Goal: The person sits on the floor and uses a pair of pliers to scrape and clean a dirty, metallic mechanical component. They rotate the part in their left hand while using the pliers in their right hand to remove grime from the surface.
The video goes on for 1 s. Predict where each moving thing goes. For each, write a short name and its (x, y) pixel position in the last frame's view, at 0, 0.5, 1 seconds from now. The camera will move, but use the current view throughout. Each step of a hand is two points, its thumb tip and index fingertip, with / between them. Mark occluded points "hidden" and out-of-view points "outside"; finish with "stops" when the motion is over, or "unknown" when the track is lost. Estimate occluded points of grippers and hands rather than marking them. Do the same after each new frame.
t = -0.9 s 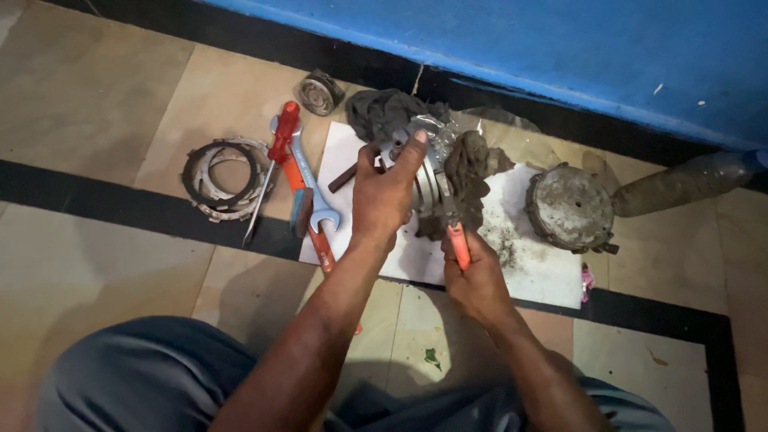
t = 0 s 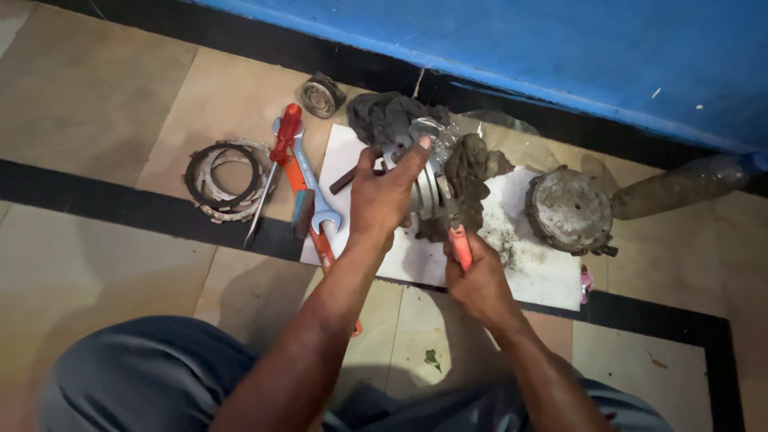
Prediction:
silver grooved metal component: (421, 172) (421, 172) (416, 150)
left hand: (424, 148)/(396, 154) (423, 138)/(386, 143) (446, 167)/(388, 125)

